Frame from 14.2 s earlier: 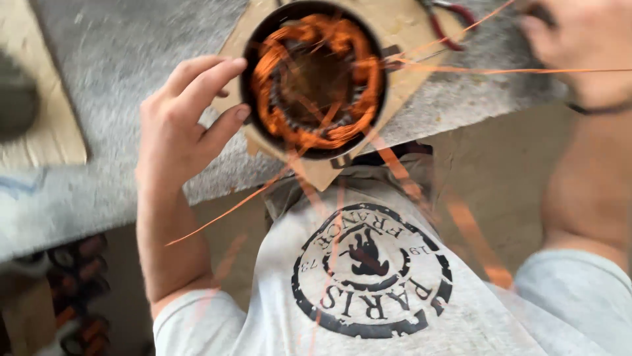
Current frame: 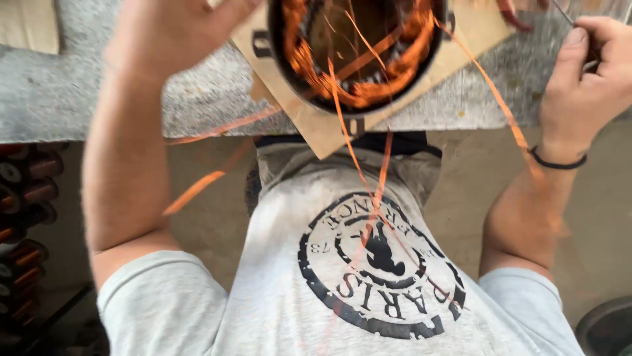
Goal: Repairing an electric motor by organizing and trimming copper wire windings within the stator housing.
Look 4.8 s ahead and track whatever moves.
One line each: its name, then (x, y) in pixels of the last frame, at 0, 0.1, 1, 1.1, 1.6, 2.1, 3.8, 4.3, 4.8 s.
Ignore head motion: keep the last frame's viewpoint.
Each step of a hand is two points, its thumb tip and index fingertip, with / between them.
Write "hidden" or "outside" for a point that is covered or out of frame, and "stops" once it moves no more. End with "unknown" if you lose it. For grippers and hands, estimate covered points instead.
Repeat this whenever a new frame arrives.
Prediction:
stator housing with copper windings: (355, 42) (355, 42) (355, 42) (355, 42) (355, 42) (355, 42) (358, 29) (359, 27) (340, 20)
red-handled needle-nose pliers: (515, 12) (515, 12) outside outside outside outside hidden hidden outside
thin metal rod tool: (564, 14) outside outside stops
right hand: (586, 36)/(582, 26) (592, 24)/(592, 14) outside outside outside outside unknown

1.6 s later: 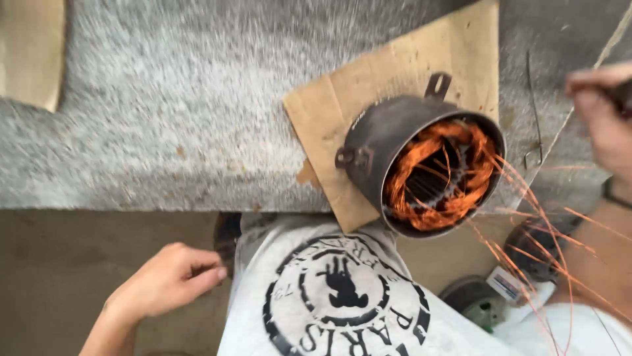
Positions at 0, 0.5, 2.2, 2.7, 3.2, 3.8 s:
stator housing with copper windings: (427, 166) (427, 166) (417, 168) stops
red-handled needle-nose pliers: (617, 96) (485, 123) hidden hidden (487, 141) (488, 141)
left hand: (224, 278)/(204, 291) (250, 344)/(263, 347) (396, 107)/(380, 105) (398, 107)/(383, 105) (399, 105)/(395, 99) (427, 131)/(440, 125)
right hand: (582, 92)/(575, 86) (498, 91)/(479, 71) unknown

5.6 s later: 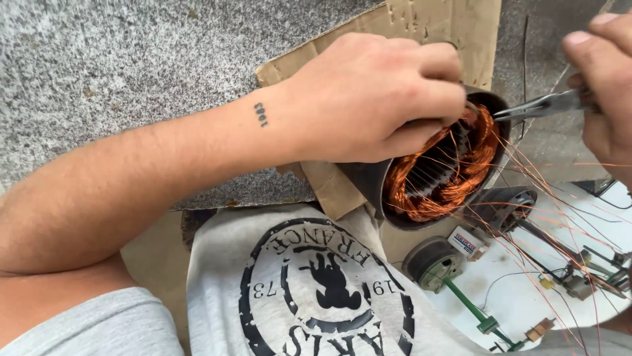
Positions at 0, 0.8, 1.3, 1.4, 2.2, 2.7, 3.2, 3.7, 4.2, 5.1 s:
stator housing with copper windings: (433, 158) (455, 181) (476, 208) (473, 206) (469, 171) (500, 134) (516, 100) (524, 90) (536, 97) (468, 140)
red-handled needle-nose pliers: hidden (526, 153) (465, 127) (470, 130) (466, 121) (466, 121) (466, 121) hidden hidden hidden
left hand: (437, 126)/(439, 111) (432, 143)/(444, 137) (427, 232)/(443, 168) (422, 247)/(434, 169) unknown

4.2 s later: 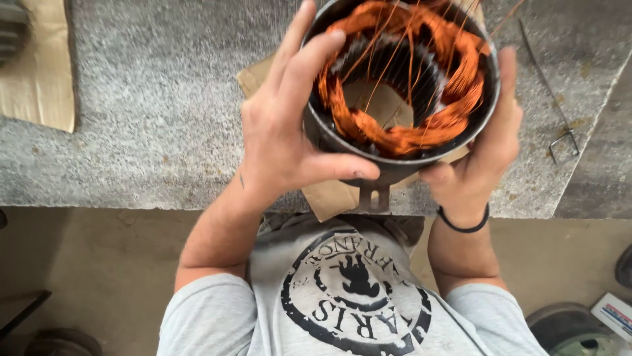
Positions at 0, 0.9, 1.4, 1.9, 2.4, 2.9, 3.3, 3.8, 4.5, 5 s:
stator housing with copper windings: (397, 87) (383, 139) (372, 154) (341, 160) (340, 143) (338, 139) (339, 139) (340, 140) (353, 141) (356, 141)
red-handled needle-nose pliers: hidden hidden (536, 146) (560, 70) (399, 72) (393, 74) (395, 75) (408, 78) (398, 81) (399, 84)
left hand: (383, 176)/(333, 36) (361, 220)/(341, 143) (338, 217)/(320, 147) (302, 134)/(309, 96) (318, 160)/(322, 110) (316, 158)/(323, 106) (313, 158)/(322, 106) (313, 159)/(323, 106) (337, 161)/(326, 96) (336, 160)/(327, 97)
right hand: (437, 178)/(513, 59) (444, 158)/(472, 119) (508, 156)/(516, 124) (533, 65)/(528, 45) (370, 32)/(366, 26) (364, 29)/(363, 26) (370, 33)/(368, 26) (402, 27)/(386, 27) (405, 31)/(397, 45) (402, 31)/(408, 53)

